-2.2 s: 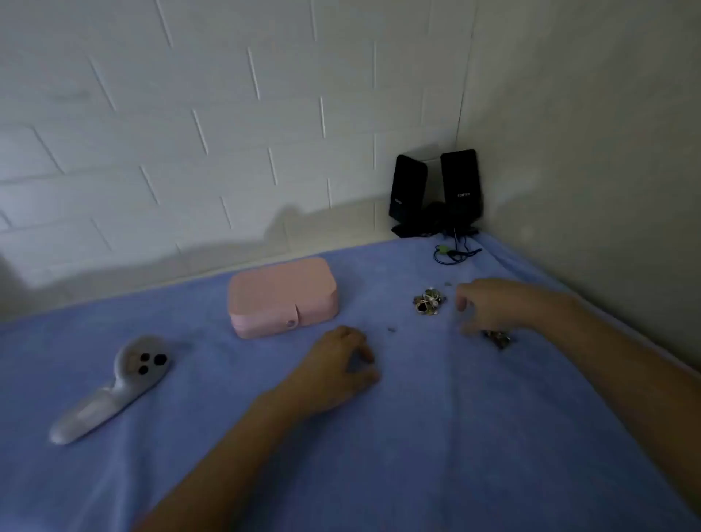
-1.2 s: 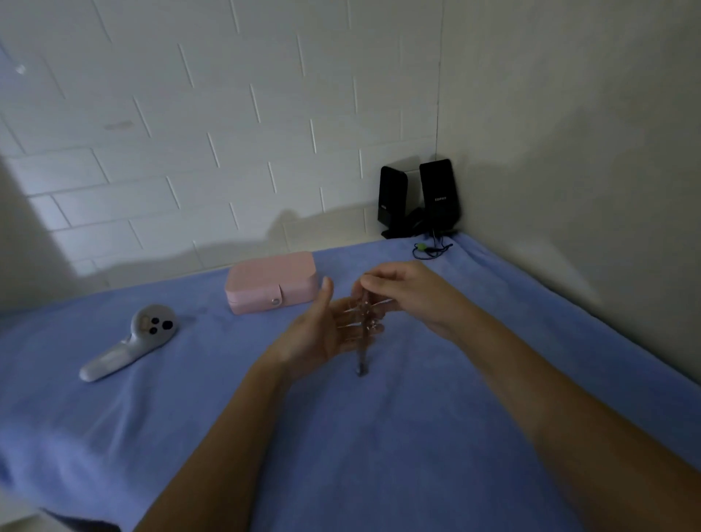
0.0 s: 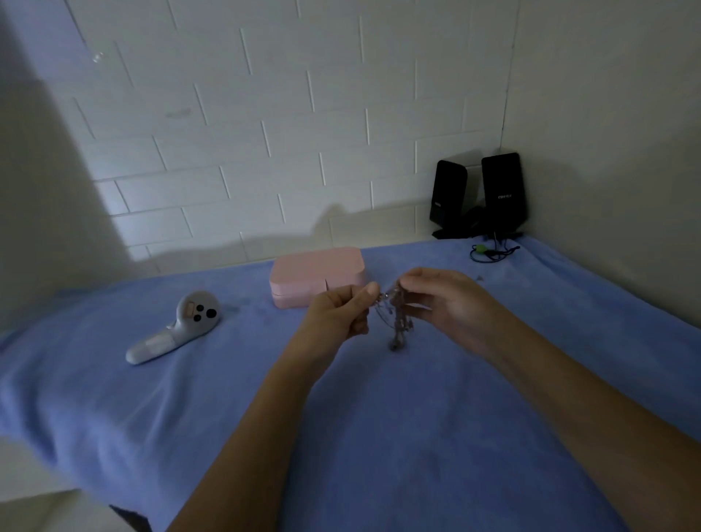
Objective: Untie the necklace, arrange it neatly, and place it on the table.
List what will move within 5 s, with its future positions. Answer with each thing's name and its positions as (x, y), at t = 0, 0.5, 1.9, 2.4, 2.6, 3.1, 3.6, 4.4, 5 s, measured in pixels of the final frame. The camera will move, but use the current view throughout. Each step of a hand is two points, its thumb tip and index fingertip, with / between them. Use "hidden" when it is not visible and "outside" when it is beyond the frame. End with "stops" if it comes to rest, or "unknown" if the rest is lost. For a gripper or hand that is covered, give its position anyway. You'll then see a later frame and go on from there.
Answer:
tangled bunch of necklaces: (396, 314) (412, 304) (403, 338) (397, 305) (402, 317) (395, 341) (406, 349) (420, 340) (408, 371)
left hand: (376, 286)/(358, 312) (339, 264)/(342, 287) (392, 318)/(388, 333) (382, 289)/(393, 300) (378, 278)/(403, 291) (392, 311)/(384, 321) (406, 302)/(419, 307) (331, 258)/(362, 251) (311, 297)/(318, 286)
right hand: (398, 280)/(395, 291) (444, 231)/(427, 250) (398, 321)/(399, 321) (405, 278)/(403, 286) (396, 280)/(393, 289) (415, 270)/(412, 279) (410, 262)/(408, 273) (444, 239)/(436, 284) (392, 304)/(387, 294)

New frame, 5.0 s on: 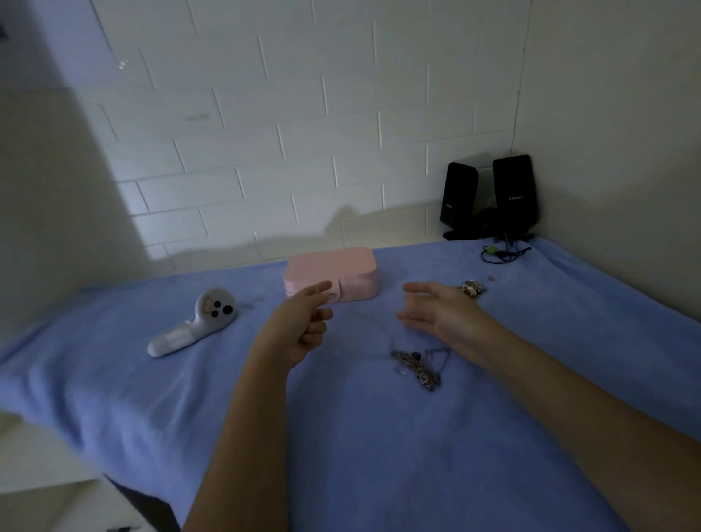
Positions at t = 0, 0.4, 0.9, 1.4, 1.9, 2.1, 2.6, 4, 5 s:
tangled bunch of necklaces: (419, 369) (423, 377) (410, 358) (397, 364) (403, 354) (398, 353) (381, 349) (400, 352) (363, 357)
thin silver chain necklace: hidden hidden hidden (315, 369) (287, 374) (279, 373) (242, 376) stops
left hand: (325, 295)/(331, 284) (310, 308)/(301, 279) (301, 358)/(288, 299) (310, 374)/(259, 294) (270, 356)/(263, 317) (259, 361)/(255, 359) (324, 356)/(308, 329) (332, 362)/(318, 323) (332, 363)/(318, 323)
right hand: (404, 303)/(399, 292) (383, 371)/(392, 365) (391, 329)/(390, 338) (392, 341)/(398, 333) (452, 299)/(450, 307) (458, 301)/(459, 306) (353, 352)/(351, 349) (451, 244)/(437, 244) (374, 338)/(363, 321)

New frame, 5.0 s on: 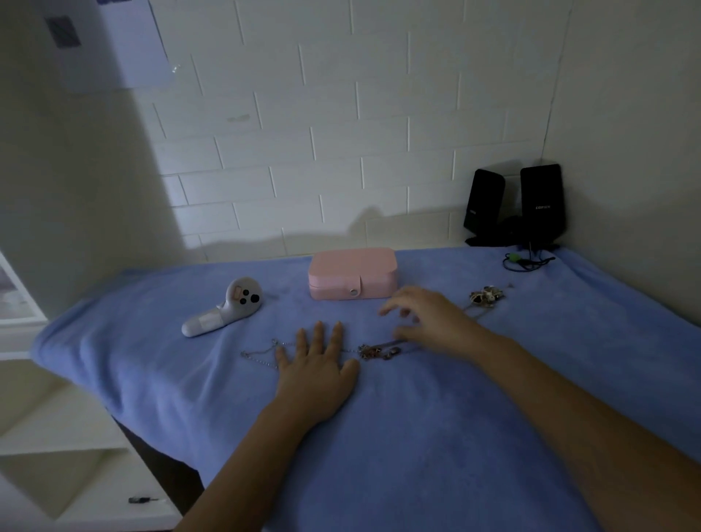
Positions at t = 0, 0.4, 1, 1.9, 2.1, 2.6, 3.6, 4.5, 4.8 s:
tangled bunch of necklaces: (379, 351) (377, 338) (447, 305) (489, 340) (485, 344) (490, 343) (480, 328) (478, 311) (471, 327)
thin silver chain necklace: (272, 353) (268, 354) (306, 351) (354, 352) (335, 349) (310, 345) stops
left hand: (349, 354)/(338, 316) (344, 348)/(333, 313) (353, 354)/(355, 321) (328, 343)/(322, 347) (309, 312)/(302, 319) (474, 312)/(484, 311) (446, 285)/(453, 296) (428, 278)/(433, 296) (430, 281)/(433, 294)
right hand: (391, 334)/(381, 318) (386, 300)/(395, 311) (454, 241)/(442, 246) (480, 304)/(490, 317) (475, 304)/(509, 327) (481, 289)/(472, 287) (537, 269)/(529, 276) (616, 213)/(551, 247) (549, 313)/(540, 296)

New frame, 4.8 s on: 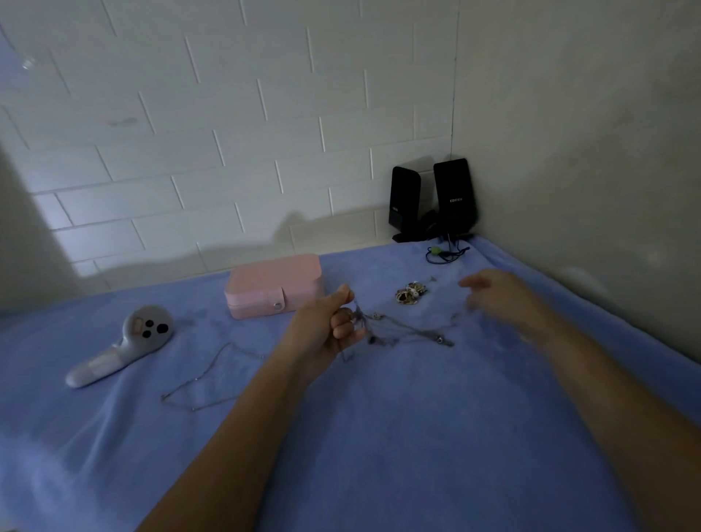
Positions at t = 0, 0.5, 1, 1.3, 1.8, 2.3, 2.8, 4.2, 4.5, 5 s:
tangled bunch of necklaces: (392, 330) (371, 339) (380, 342) (400, 334) (417, 338) (418, 340) (413, 338) (414, 337) (418, 336) (404, 347)
left hand: (349, 287)/(351, 301) (364, 289)/(373, 301) (362, 290)/(381, 288) (370, 299)/(371, 309) (401, 320)/(397, 326) (401, 314)/(397, 316) (392, 303)/(393, 313) (366, 311)/(364, 313) (373, 303)/(377, 297) (366, 294)/(383, 298)
right hand: (465, 303)/(457, 287) (369, 321)/(364, 316) (376, 317)/(369, 322) (386, 306)/(382, 313) (392, 289)/(386, 297) (391, 281)/(382, 288) (403, 263)/(377, 285) (460, 244)/(453, 252) (467, 241)/(447, 234) (379, 335)/(372, 323)

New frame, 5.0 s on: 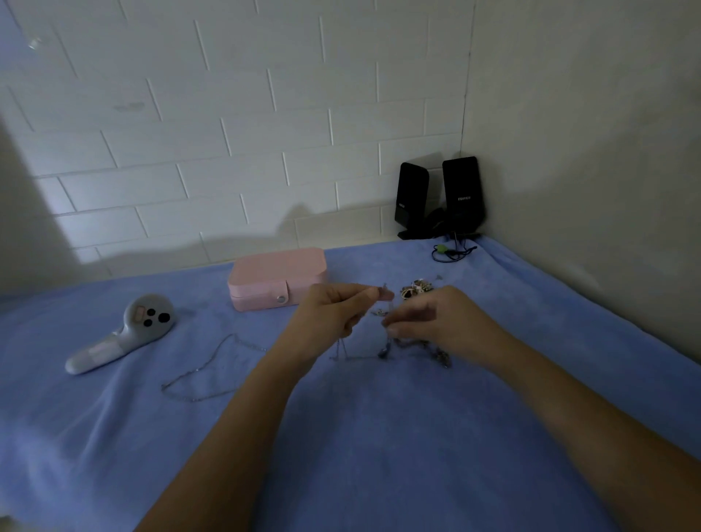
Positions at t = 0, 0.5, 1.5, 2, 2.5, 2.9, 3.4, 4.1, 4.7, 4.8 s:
tangled bunch of necklaces: (411, 344) (425, 335) (439, 348) (434, 343) (425, 315) (417, 305) (424, 364) (371, 370) (377, 370) (384, 360)
left hand: (374, 289)/(390, 294) (360, 293)/(377, 292) (369, 290)/(381, 287) (340, 260)/(354, 262) (272, 246)/(280, 248) (291, 255)/(301, 260) (258, 357)/(271, 354) (183, 451)/(162, 419) (367, 411)/(361, 357) (369, 416)/(366, 359)
right hand: (385, 331)/(378, 319) (417, 276)/(423, 295) (414, 292)/(404, 287) (413, 292)/(416, 312) (417, 293)/(405, 295) (445, 269)/(430, 272) (454, 281)/(450, 276) (385, 331)/(389, 332) (387, 366)/(378, 362) (392, 347)/(390, 348)

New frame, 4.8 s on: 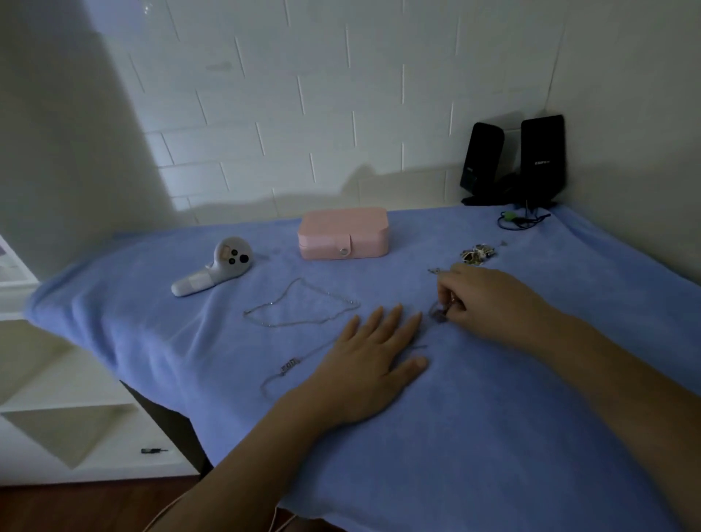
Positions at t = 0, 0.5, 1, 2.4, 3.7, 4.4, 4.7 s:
tangled bunch of necklaces: (439, 313) (441, 307) (463, 299) (421, 331) (420, 320) (416, 313) (423, 310)
left hand: (422, 357)/(422, 309) (404, 348)/(402, 368) (398, 356)/(380, 379) (402, 313)/(404, 308) (414, 299)/(398, 321) (404, 299)/(396, 305) (412, 307)/(400, 314)
right hand: (448, 302)/(447, 301) (447, 282)/(442, 280) (481, 225)/(463, 275) (419, 334)/(409, 336) (420, 310)/(405, 291) (414, 290)/(413, 288) (416, 280)/(415, 282)

